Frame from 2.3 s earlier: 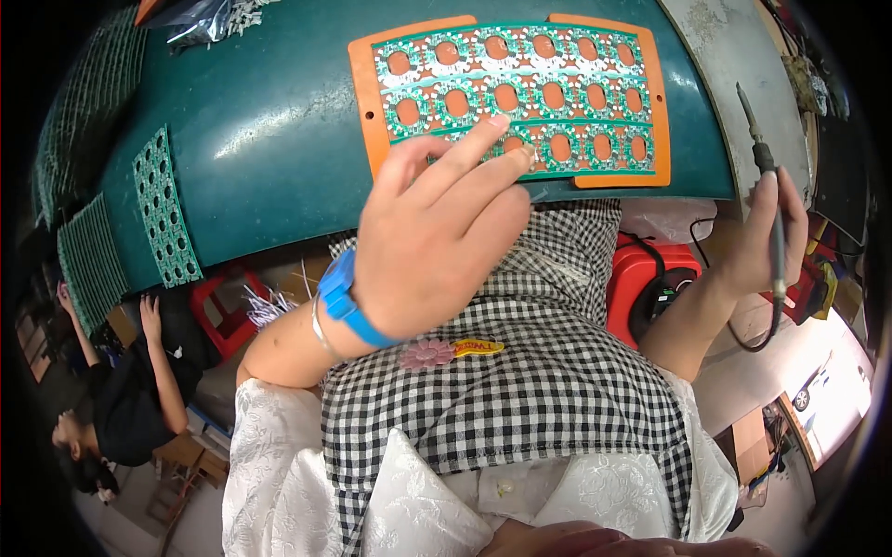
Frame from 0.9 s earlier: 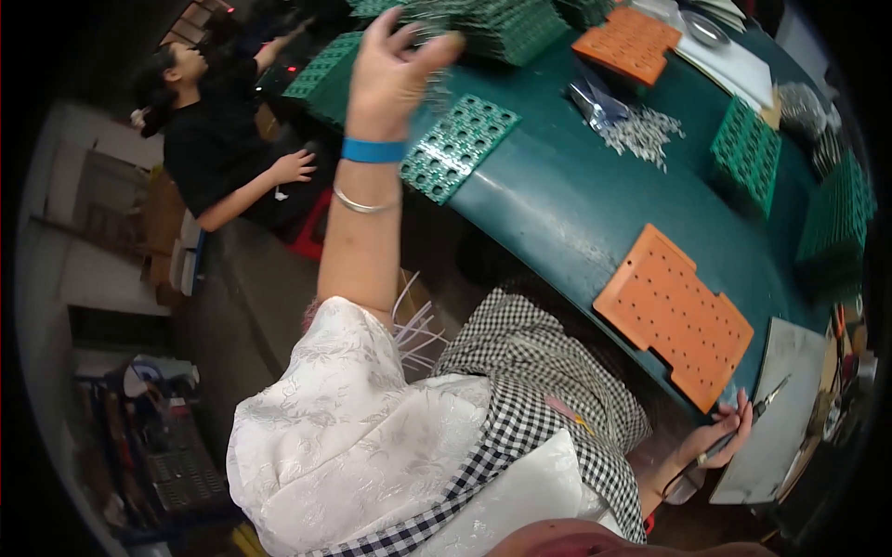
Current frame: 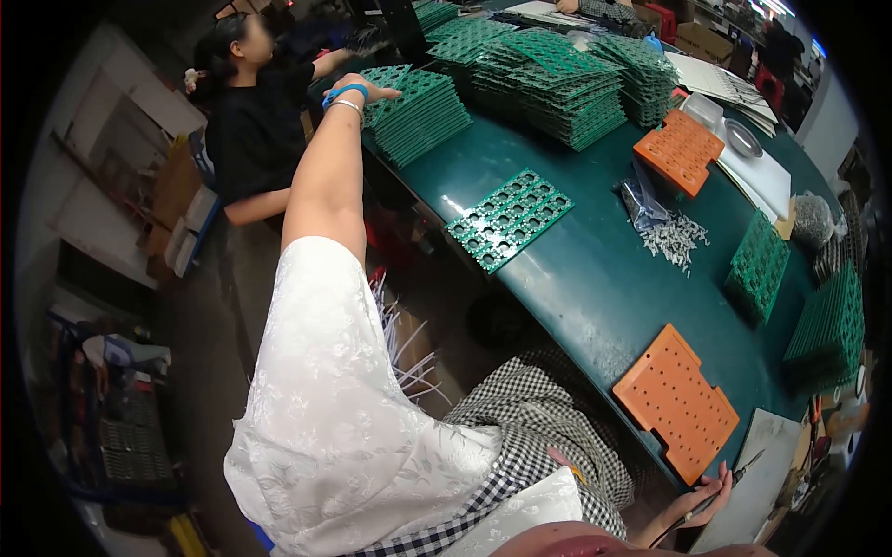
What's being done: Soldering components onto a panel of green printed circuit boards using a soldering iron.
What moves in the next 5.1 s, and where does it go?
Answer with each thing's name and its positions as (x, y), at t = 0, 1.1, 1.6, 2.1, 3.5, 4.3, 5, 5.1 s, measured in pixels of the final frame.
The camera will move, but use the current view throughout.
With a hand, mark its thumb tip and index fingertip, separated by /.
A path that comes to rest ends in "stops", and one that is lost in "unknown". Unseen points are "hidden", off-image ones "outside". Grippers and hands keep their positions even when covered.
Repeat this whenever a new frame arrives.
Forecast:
soldering iron: (708, 500) (718, 499) (712, 500) (702, 498) (761, 493) (729, 479) (721, 465) (721, 462)
green circuit board panel: (761, 262) (761, 262) (761, 262) (761, 262) (774, 317) (690, 412) (682, 405) (668, 400)
left hand: (400, 97)/(354, 81) (379, 86)/(342, 85) (482, 179)/(496, 179) (739, 184)/(737, 229) (690, 280)/(687, 277) (623, 382)/(633, 381) (615, 391)/(623, 387) (622, 376)/(629, 373)
right hand: (722, 480)/(732, 469) (725, 483)/(735, 471) (723, 482)/(734, 470) (707, 482)/(713, 471) (757, 470)/(768, 469) (722, 454)/(737, 452) (712, 443)/(734, 431) (711, 442)/(735, 429)

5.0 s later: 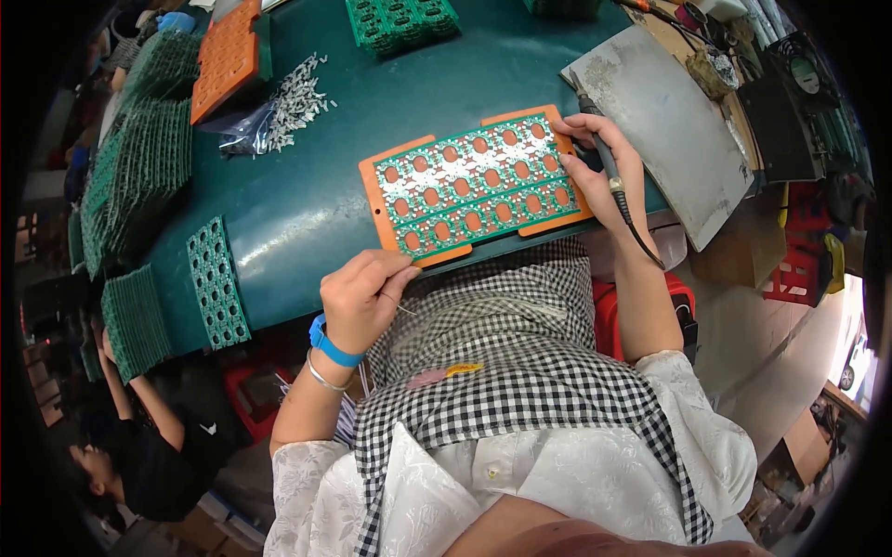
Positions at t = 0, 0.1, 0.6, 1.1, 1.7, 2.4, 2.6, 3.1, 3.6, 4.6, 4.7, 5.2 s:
soldering iron: (606, 156) (602, 155) (605, 147) (755, 211) (769, 221) (620, 133) (625, 135) (623, 136) (754, 211) (631, 203) (531, 212) (481, 215)
gray metal plate: (662, 128) (662, 128) (662, 128) (668, 126) (678, 129) (463, 177) (464, 177) (470, 174) (609, 131) (655, 122) stops
thin solder wire: hidden hidden hidden hidden hidden hidden hidden hidden hidden (364, 187) (364, 181) (386, 185)
left hand: (410, 265)/(406, 259) (393, 253)/(392, 246) (385, 189)/(384, 162) (386, 203)/(379, 174) (382, 193)/(380, 170) (348, 186)/(342, 167) (353, 191)/(346, 171) (356, 192)/(343, 167) (359, 184)/(353, 140) (349, 194)/(347, 192) (353, 193)/(351, 190) (374, 195)/(371, 190)
right hand: (568, 154)/(572, 119) (567, 154)/(570, 118) (572, 151)/(572, 114) (740, 186)/(763, 178) (749, 195)/(769, 195) (581, 130)/(589, 111) (589, 132)/(597, 113) (588, 133)/(594, 112) (731, 189)/(746, 172) (644, 226)/(624, 165) (539, 236)/(531, 188) (477, 218)/(463, 186)

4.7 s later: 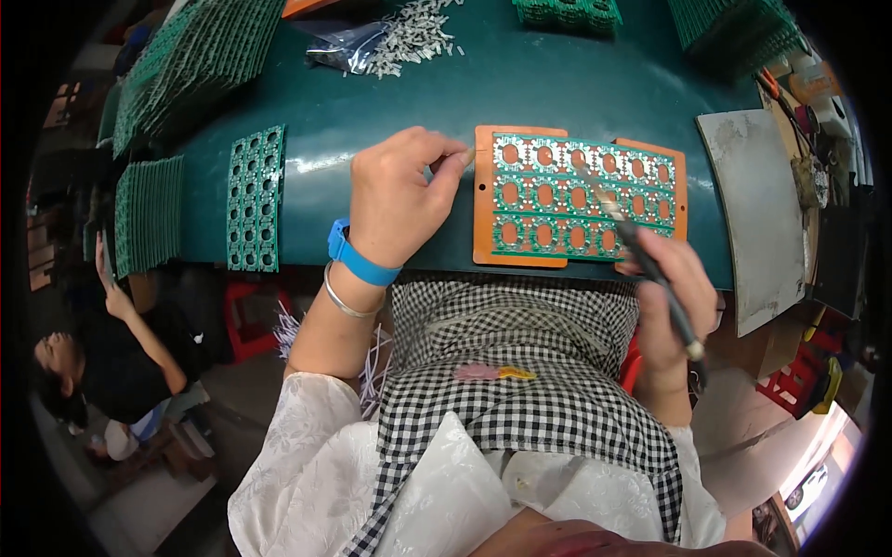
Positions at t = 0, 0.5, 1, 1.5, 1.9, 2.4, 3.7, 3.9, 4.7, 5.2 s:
soldering iron: (644, 258) (596, 238) (591, 236) (616, 235) (611, 227) (605, 221) (622, 242) (653, 233) (637, 227) (655, 241)
thin solder wire: (477, 148) (499, 162) (506, 166) (499, 164) (516, 155) (519, 156) (534, 175) (527, 160) (550, 155) (567, 166)
left hand: (459, 155)/(459, 152) (482, 167)/(480, 161) (491, 169)/(491, 160) (482, 171)/(475, 165) (499, 153)/(496, 151) (505, 162)/(504, 158) (513, 178)/(511, 175) (514, 161)/(511, 158) (541, 161)/(539, 153) (554, 172)/(546, 166)
right hand: (645, 285)/(650, 233) (588, 239)/(589, 202) (581, 240)/(580, 202) (612, 243)/(618, 207) (608, 232)/(611, 196) (601, 228)/(600, 195) (617, 246)/(621, 216) (652, 238)/(656, 208) (630, 228)/(634, 197) (650, 241)/(653, 211)

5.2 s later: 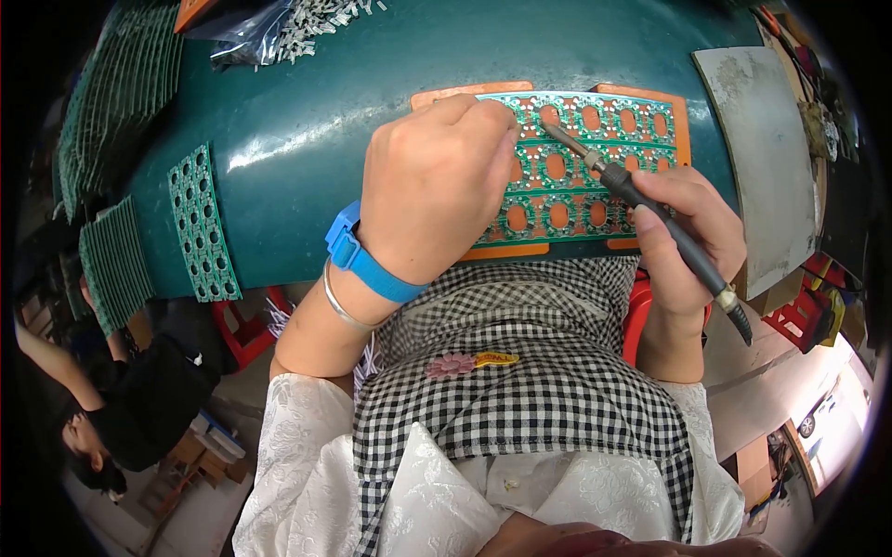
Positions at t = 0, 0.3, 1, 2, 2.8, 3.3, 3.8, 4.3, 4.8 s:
soldering iron: (648, 212) (641, 213) (666, 200) (693, 202) (677, 220) (697, 201) (691, 195) (702, 207) (703, 213)
thin solder wire: (527, 127) (531, 128) (546, 111) (558, 128) (575, 133) (588, 116) (588, 111) (606, 123) (602, 124)
left hand: (512, 135)/(500, 131) (512, 140)/(505, 134) (526, 116)/(523, 111) (532, 130)/(530, 124) (554, 139)/(548, 135) (567, 115)/(564, 108) (570, 114)/(564, 107) (589, 121)/(586, 116) (586, 130)/(582, 124)
right hand: (641, 211)/(644, 176) (634, 213)/(637, 179) (661, 201)/(664, 164) (696, 209)/(702, 173) (666, 215)/(671, 183) (688, 198)/(691, 168) (683, 199)/(687, 168) (699, 205)/(703, 176) (697, 212)/(699, 181)

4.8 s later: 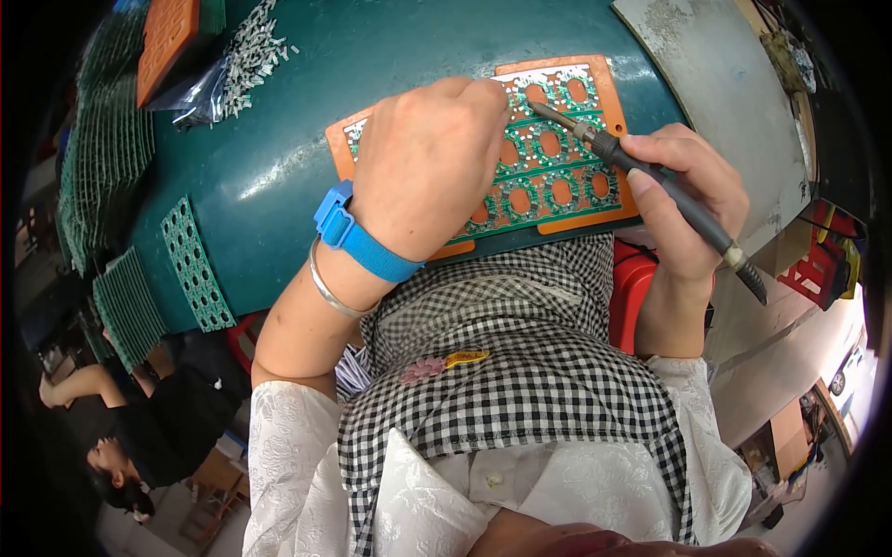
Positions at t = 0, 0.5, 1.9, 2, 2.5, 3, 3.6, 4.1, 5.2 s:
soldering iron: (647, 174) (670, 166) (660, 160) (660, 160) (690, 169) (669, 170) (760, 186) (801, 147) (674, 169)
thin solder wire: (516, 106) (525, 90) (533, 92) (533, 92) (554, 106) (539, 110) (495, 156) hidden (556, 102)
left hand: (500, 116)/(494, 112) (512, 95)/(506, 91) (513, 96)/(509, 90) (514, 96)/(509, 88) (531, 108)/(526, 101) (512, 116)/(513, 110) (466, 163)/(468, 161) (463, 186)/(462, 184) (531, 112)/(526, 107)
right hand: (641, 174)/(633, 140) (674, 169)/(672, 133) (659, 162)/(653, 128) (658, 161)/(651, 128) (690, 175)/(690, 140) (665, 169)/(662, 137) (766, 196)/(775, 155) (806, 131)/(820, 122) (676, 174)/(678, 144)

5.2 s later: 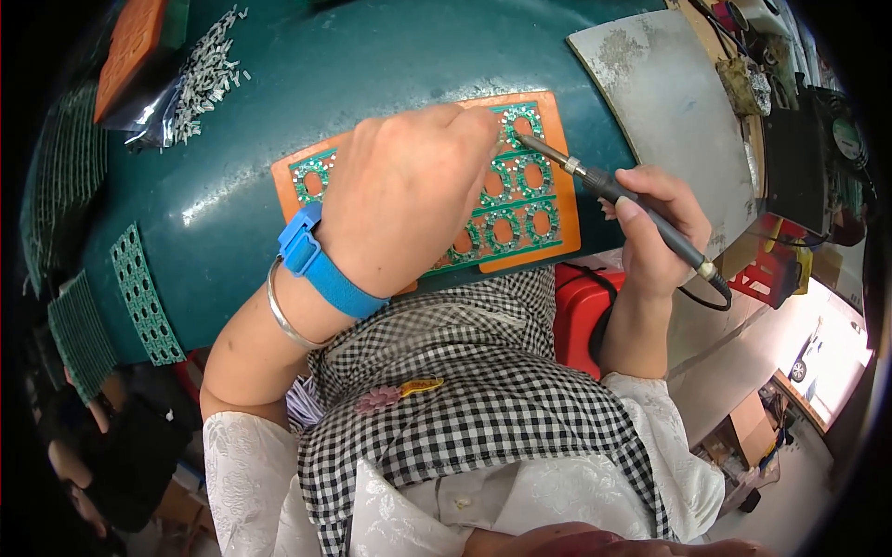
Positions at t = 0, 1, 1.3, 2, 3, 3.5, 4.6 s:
soldering iron: (620, 198) (645, 187) (665, 187) (642, 177) (629, 182) (632, 188) (648, 195)
thin solder wire: (506, 136) hidden hidden (293, 114) (522, 114) (528, 123) (116, 337)
left hand: (481, 145)/(476, 141) (481, 135)/(482, 125) (227, 67)/(211, 62) (288, 95)/(272, 105) (498, 120)/(494, 115) (503, 139)/(500, 130) (113, 341)/(118, 348)
right hand: (622, 202)/(624, 174) (655, 198)/(662, 167) (673, 196)/(677, 168) (640, 174)/(647, 148) (624, 185)/(627, 158) (628, 188)/(633, 161) (618, 191)/(640, 155)

